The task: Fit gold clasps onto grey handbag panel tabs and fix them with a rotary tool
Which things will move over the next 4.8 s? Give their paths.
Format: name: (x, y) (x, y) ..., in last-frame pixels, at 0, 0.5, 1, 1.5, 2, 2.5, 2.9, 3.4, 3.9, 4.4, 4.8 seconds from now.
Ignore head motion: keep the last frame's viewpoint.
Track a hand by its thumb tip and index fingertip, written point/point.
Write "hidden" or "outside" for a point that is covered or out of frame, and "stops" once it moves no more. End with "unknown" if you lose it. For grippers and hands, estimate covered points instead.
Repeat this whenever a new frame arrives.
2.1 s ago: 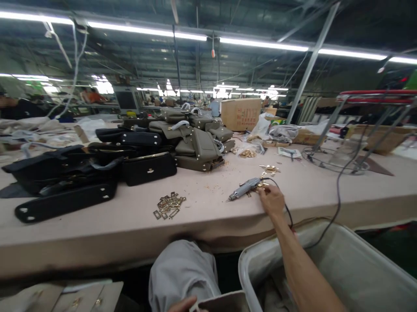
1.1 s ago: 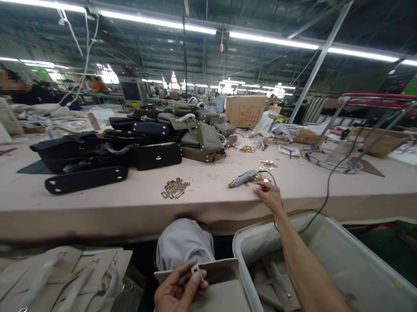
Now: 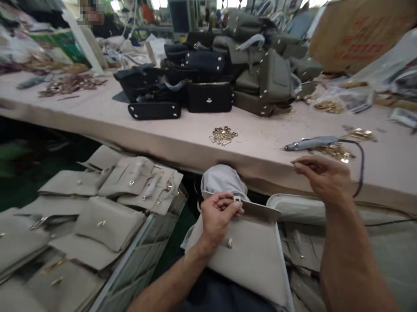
grey handbag panel with tab: (244, 251) (238, 250) (236, 250) (238, 251) (239, 257) (243, 258) (243, 260) (244, 259) (243, 259) (243, 256) (243, 255)
gold clasp plate: (295, 162) (235, 198) (235, 204) (237, 207) (235, 202) (242, 199) (245, 198) (243, 195) (244, 194) (244, 191) (244, 190)
left hand: (242, 203)/(234, 198) (239, 200)/(236, 198) (237, 201)/(235, 198) (239, 204)/(235, 201) (238, 204)/(229, 202) (243, 201)/(245, 195) (245, 195)/(250, 196) (243, 194)/(247, 199) (245, 195)/(249, 205) (253, 199)/(254, 197) (247, 197)/(248, 190)
right hand: (295, 165)/(296, 162) (239, 198)/(237, 196) (232, 197)/(232, 192) (233, 197)/(233, 194) (247, 212)/(234, 208) (246, 199)/(244, 200) (247, 196)/(244, 198) (244, 195)/(241, 195) (244, 191)/(245, 198) (245, 188)/(246, 189) (244, 186)/(245, 187)

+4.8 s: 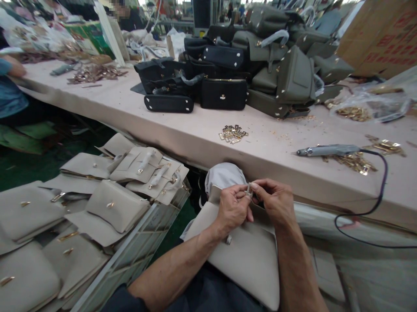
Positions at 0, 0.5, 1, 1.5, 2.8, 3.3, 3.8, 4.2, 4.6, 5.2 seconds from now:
grey handbag panel with tab: (242, 253) (242, 254) (238, 236) (236, 229) (238, 237) (238, 244) stops
gold clasp plate: (250, 189) (249, 188) (245, 185) (241, 182) (240, 179) hidden hidden hidden hidden hidden
gold rectangular clasp frame: hidden hidden hidden hidden (250, 145) (245, 183) stops
left hand: (253, 197)/(254, 190) (252, 193)/(254, 195) (252, 187)/(251, 194) (244, 182)/(243, 191) (243, 181)/(246, 191) (248, 186)/(254, 192) (247, 189)/(256, 188) stops
right hand: (251, 185)/(251, 187) (252, 179)/(251, 187) (244, 182)/(246, 188) (236, 151)/(235, 140) (250, 142)/(251, 138) (248, 177)/(248, 176) (245, 179)/(246, 178) (248, 179)/(246, 178) (248, 180)/(246, 179) (251, 182)/(249, 180)

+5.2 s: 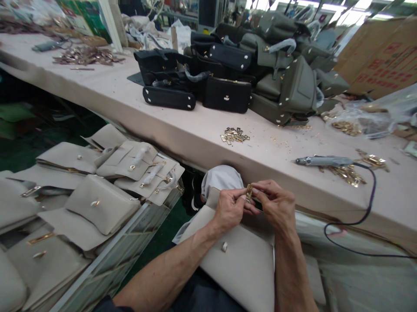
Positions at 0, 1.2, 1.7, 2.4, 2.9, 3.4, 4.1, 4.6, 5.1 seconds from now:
grey handbag panel with tab: (237, 255) (247, 234) (248, 229) (253, 223) (258, 215) stops
grey corded rotary tool: (324, 161) (324, 161) (332, 156) (344, 160) (344, 157) (338, 155) stops
left hand: (251, 195)/(257, 193) (252, 191)/(252, 197) (253, 190)/(251, 195) (255, 188)/(252, 193) stops
right hand: (254, 189)/(252, 186) (294, 160)/(295, 163) (326, 150)/(332, 157) (344, 147)/(344, 150) (348, 144)/(343, 148) (343, 143)/(337, 148) stops

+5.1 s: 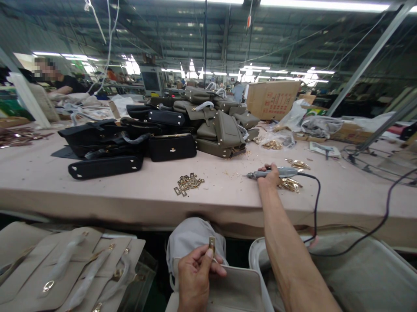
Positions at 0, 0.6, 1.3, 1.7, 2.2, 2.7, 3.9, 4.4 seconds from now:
grey handbag panel with tab: (229, 291) (227, 302) outside outside outside outside outside outside
gold rectangular clasp frame: (212, 244) (213, 244) (216, 255) (216, 257) (215, 255) (216, 253) (214, 258) (215, 261)
grey corded rotary tool: (276, 173) (281, 178) (273, 244) (265, 248) (250, 250) (249, 250) (241, 245) (239, 243)
left hand: (216, 246)/(218, 249) (216, 243)/(220, 253) (219, 260)/(225, 272) (218, 263)/(225, 276) (218, 263)/(225, 276) (218, 261)/(226, 274) (218, 264)/(225, 278) (217, 270)/(225, 281)
right hand: (272, 164)/(271, 167) (281, 165)/(279, 169) (254, 221)/(259, 226) (246, 224)/(251, 229) (226, 229)/(229, 235) (226, 230)/(231, 237) (215, 232)/(226, 239) (212, 227)/(225, 239)

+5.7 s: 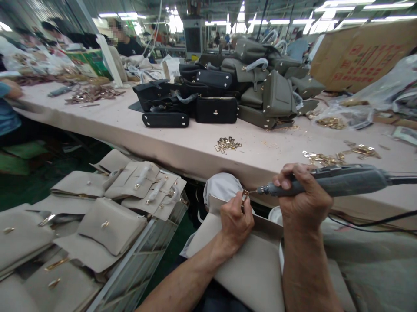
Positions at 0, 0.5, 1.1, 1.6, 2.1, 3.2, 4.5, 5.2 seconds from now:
grey corded rotary tool: (326, 183) (308, 179) (290, 175) (286, 177) (344, 193) (330, 194) (266, 188) (267, 186)
right hand: (296, 168)/(298, 175) (278, 167)/(282, 174) (254, 167)/(264, 178) (255, 166)/(260, 179) (316, 174)/(320, 185) (284, 177)/(291, 185) (247, 194)/(253, 194) (249, 192)/(253, 194)

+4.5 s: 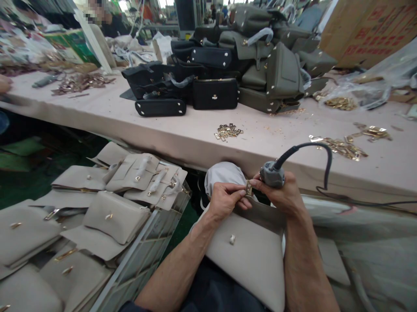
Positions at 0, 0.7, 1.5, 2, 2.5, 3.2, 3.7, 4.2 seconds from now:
grey handbag panel with tab: (244, 250) (246, 245) (255, 209) (255, 201) (255, 203) stops
gold rectangular clasp frame: (249, 188) (251, 185) (249, 181) stops
grey corded rotary tool: (271, 176) (271, 173) (344, 130) (329, 132) stops
left hand: (251, 191)/(251, 189) (254, 189)/(253, 189) (251, 181)/(249, 189) stops
right hand: (251, 182)/(257, 182) (252, 180)/(257, 182) (344, 111)/(343, 121) (330, 119)/(331, 126) stops

